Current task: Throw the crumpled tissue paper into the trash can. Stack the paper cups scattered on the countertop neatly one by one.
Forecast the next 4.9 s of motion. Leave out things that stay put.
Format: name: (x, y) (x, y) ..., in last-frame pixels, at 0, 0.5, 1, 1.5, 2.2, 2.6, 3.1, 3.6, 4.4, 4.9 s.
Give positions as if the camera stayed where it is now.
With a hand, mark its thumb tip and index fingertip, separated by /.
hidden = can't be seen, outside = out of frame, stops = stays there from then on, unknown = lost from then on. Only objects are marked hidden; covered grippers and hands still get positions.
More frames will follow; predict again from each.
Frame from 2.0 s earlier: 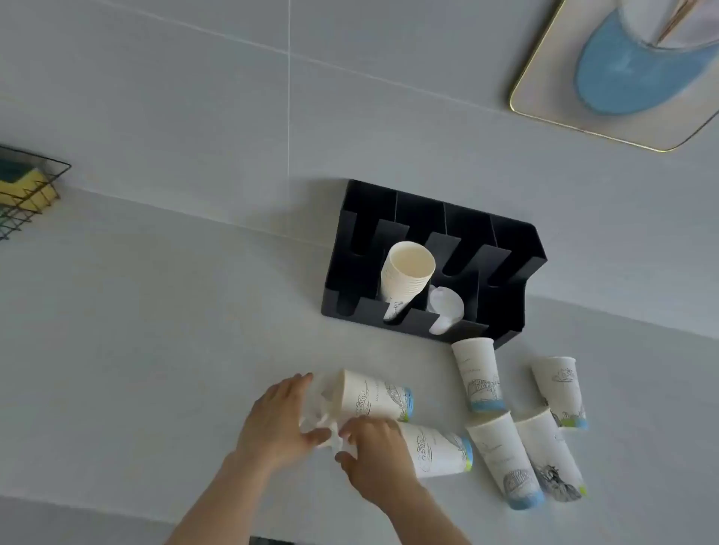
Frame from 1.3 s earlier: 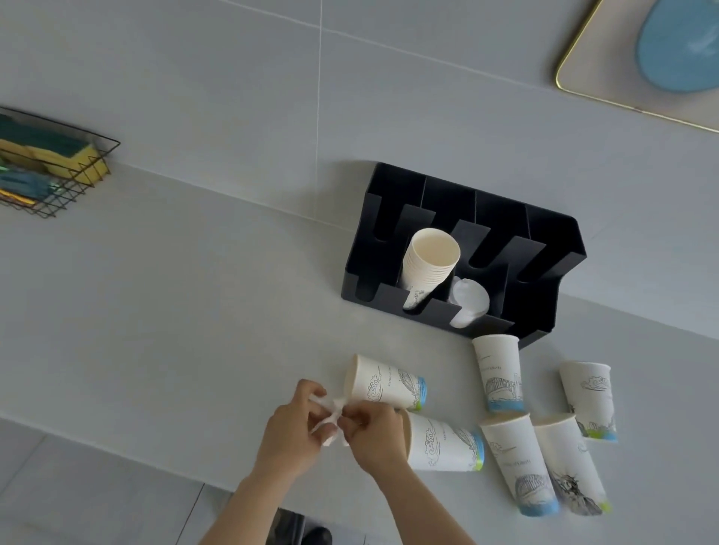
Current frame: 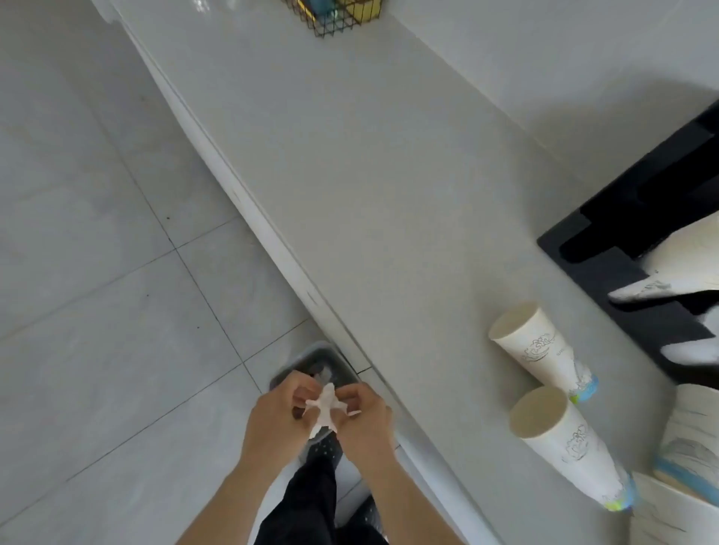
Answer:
crumpled white tissue: (326, 409) (312, 392) (306, 378) (306, 378) hidden hidden hidden hidden hidden hidden
white printed paper cup: (544, 352) (544, 352) (544, 352) (544, 352) (544, 352) (534, 358) (575, 354) (580, 385) (569, 386) (568, 386)
white printed paper cup: (571, 448) (571, 448) (571, 448) (571, 448) (571, 448) (544, 433) (694, 412) outside (597, 374) (602, 375)
white printed paper cup: (674, 517) (674, 517) (674, 517) (674, 517) (674, 517) (674, 517) (674, 517) (674, 517) (672, 506) (688, 482)
left hand: (315, 411)/(320, 396) (302, 393)/(303, 378) (285, 381)/(277, 351) (271, 301)/(260, 256) (550, 370)/(585, 295) (498, 383)/(537, 343) (610, 391)/(633, 321) (603, 434)/(654, 329) (600, 422)/(648, 339) (607, 419)/(650, 337)
right hand: (337, 409)/(334, 397) (309, 395)/(308, 377) (304, 385)/(319, 352) (290, 320)/(305, 277) (584, 421)/(644, 396) (547, 467)/(580, 410) (687, 432)/outside outside (690, 479)/outside (685, 468)/outside

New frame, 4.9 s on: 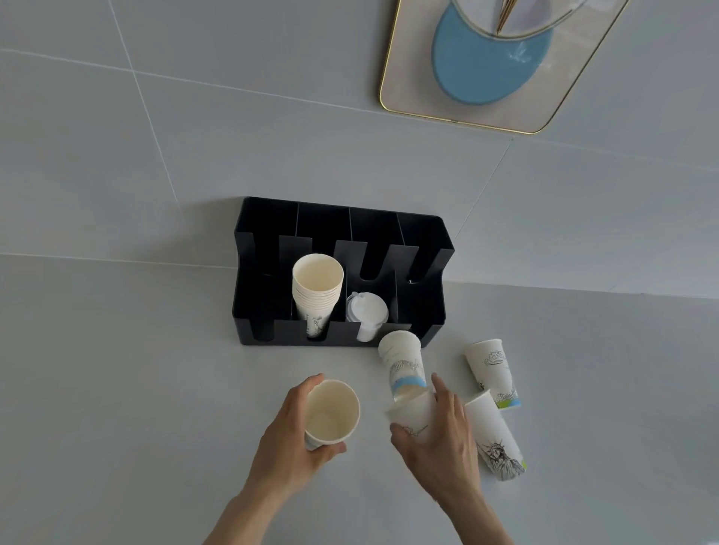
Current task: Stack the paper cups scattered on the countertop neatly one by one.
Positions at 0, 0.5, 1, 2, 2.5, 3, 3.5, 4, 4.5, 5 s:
white printed paper cup: (331, 412) (324, 425) hidden hidden hidden hidden hidden hidden hidden hidden
white printed paper cup: (415, 417) (361, 385) (333, 417) (332, 436) hidden hidden hidden hidden hidden hidden
white printed paper cup: (403, 363) (403, 363) (403, 363) (348, 395) (333, 418) (336, 415) (336, 416) hidden hidden hidden
white printed paper cup: (494, 436) (494, 436) (494, 436) (494, 436) (494, 436) (474, 426) (421, 383) (341, 417) (338, 419) (355, 404)
left hand: (347, 449)/(321, 378) (349, 461)/(325, 388) (352, 457)/(323, 379) (351, 460)/(324, 382) (351, 454)/(321, 381) (350, 454)/(322, 382) (351, 453)/(323, 382) (349, 449)/(321, 381) (349, 456)/(318, 380) (368, 446)/(339, 375)
right hand: (394, 431)/(433, 376) (354, 406)/(393, 348) (352, 412)/(355, 386) (379, 411)/(371, 395) (339, 436)/(349, 387) (463, 432)/(496, 399) (405, 379)/(455, 323) (330, 445)/(365, 371) (337, 447)/(363, 382) (454, 392)/(472, 372)

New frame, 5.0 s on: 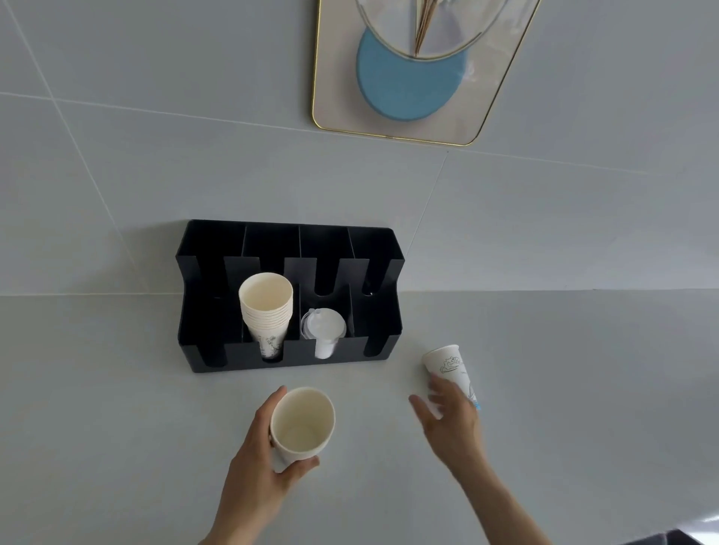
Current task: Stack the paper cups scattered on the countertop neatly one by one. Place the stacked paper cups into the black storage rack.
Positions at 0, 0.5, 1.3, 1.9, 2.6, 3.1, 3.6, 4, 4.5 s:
white printed paper cup: (302, 424) (338, 388) (317, 401) hidden hidden hidden hidden hidden hidden
white printed paper cup: (451, 373) (448, 374) (357, 362) (323, 410) (322, 411) (321, 415) (317, 368) (290, 248) (268, 247)
left hand: (321, 467)/(286, 396) (339, 443)/(305, 378) (339, 442)/(307, 375) (335, 446)/(308, 377) (299, 451)/(284, 410) (296, 404)/(293, 422) (291, 344)/(295, 361) (262, 210)/(266, 242) (240, 220)/(246, 245)
right hand: (410, 402)/(428, 380) (438, 386)/(462, 380) (345, 400)/(369, 360) (314, 436)/(344, 367) (339, 399)/(359, 378) (352, 411)/(345, 407) (351, 354)/(338, 355) (327, 225)/(320, 236) (301, 234)/(293, 239)

